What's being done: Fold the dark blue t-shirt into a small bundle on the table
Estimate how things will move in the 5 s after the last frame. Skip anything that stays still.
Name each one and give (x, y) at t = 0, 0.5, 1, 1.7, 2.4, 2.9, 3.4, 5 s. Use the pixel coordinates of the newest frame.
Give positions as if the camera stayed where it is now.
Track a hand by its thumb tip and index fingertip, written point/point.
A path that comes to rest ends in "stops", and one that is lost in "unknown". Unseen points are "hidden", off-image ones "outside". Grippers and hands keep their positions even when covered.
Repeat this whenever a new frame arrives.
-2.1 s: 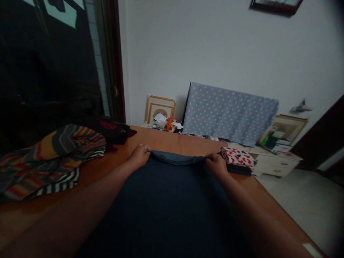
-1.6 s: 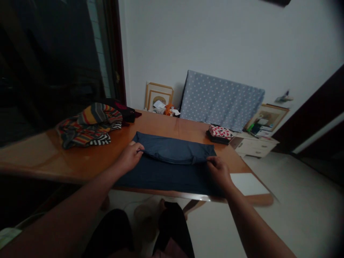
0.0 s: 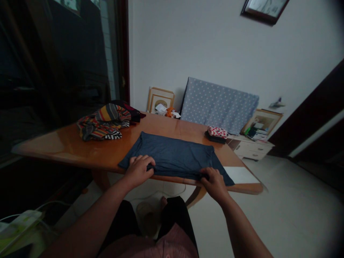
dark blue t-shirt: (176, 156) (176, 156) (175, 156) (175, 157) (175, 157) (172, 162) (175, 159) (174, 155)
left hand: (151, 170)/(155, 167) (156, 174)/(156, 173) (151, 162)/(149, 163) (150, 149)/(149, 150) (144, 132)/(143, 134) (145, 134)/(143, 133) (145, 131)/(143, 131) (158, 137)/(154, 132)
right hand: (205, 179)/(201, 173) (206, 180)/(200, 176) (220, 173)/(220, 171) (217, 163)/(215, 161) (218, 151)/(215, 152) unknown

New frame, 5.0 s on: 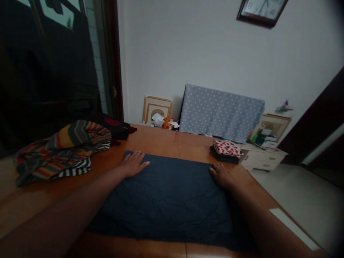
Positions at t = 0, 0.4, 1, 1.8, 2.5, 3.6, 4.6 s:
dark blue t-shirt: (169, 195) (169, 195) (171, 199) (168, 203) (167, 229) stops
left hand: (148, 163)/(144, 154) (123, 155)/(126, 156) (105, 205)/(98, 207) (140, 219)/(139, 209) (140, 218)/(139, 209) (132, 215)/(129, 219) (130, 216)/(128, 222)
right hand: (211, 169)/(214, 165) (215, 179)/(216, 174) (230, 218)/(229, 205) (237, 227)/(231, 216) (235, 250)/(230, 233) outside/(236, 239) outside/(233, 238)

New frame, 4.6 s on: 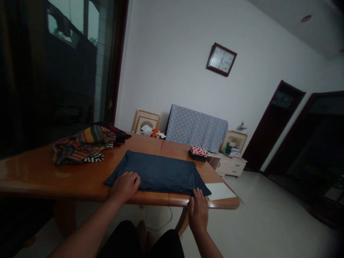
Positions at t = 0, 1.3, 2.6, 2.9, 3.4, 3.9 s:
right hand: (193, 201)/(194, 191) (193, 206)/(195, 194) (193, 205)/(194, 194) (193, 201)/(196, 190) (194, 201)/(194, 191) (195, 209)/(194, 196)

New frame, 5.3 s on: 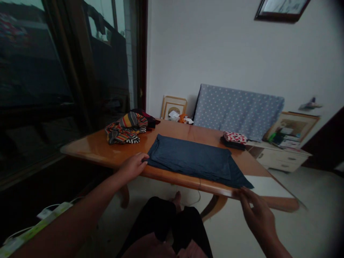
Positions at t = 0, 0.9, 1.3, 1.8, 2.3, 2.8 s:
dark blue t-shirt: (192, 158) (190, 155) (191, 155) (193, 155) (192, 156) (190, 149)
left hand: (147, 162)/(149, 159) (155, 162)/(157, 163) (156, 160)/(157, 162) (153, 161)/(157, 161) (153, 162)/(155, 163) (157, 148)/(160, 150)
right hand: (241, 197)/(241, 190) (232, 182)/(228, 181) (231, 179)/(230, 182) (231, 178)/(229, 176) (234, 181)/(229, 177) (228, 162)/(224, 161)

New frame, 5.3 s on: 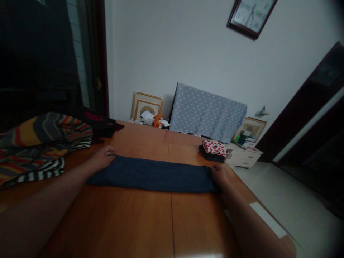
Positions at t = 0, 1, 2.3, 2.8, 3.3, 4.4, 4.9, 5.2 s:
left hand: (114, 157)/(115, 152) (111, 153)/(112, 153) (143, 171)/(142, 161) (143, 171)/(140, 160) unknown

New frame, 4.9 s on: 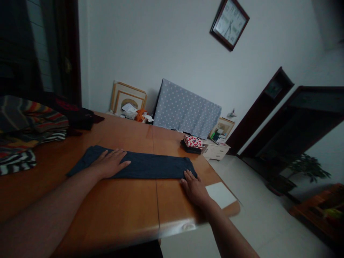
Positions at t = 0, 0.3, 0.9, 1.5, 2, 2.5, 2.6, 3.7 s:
left hand: (129, 163)/(126, 153) (129, 162)/(126, 153) (129, 162)/(126, 154) (129, 163)/(126, 154) (129, 162)/(125, 153) (129, 162)/(126, 153) (129, 162)/(126, 153) (125, 159)/(118, 151)
right hand: (183, 180)/(184, 172) (183, 177)/(184, 171) (191, 160)/(191, 165) (191, 156)/(191, 156) (190, 158)/(190, 158) (177, 162)/(179, 158) (176, 162)/(180, 159) (181, 172)/(177, 166)

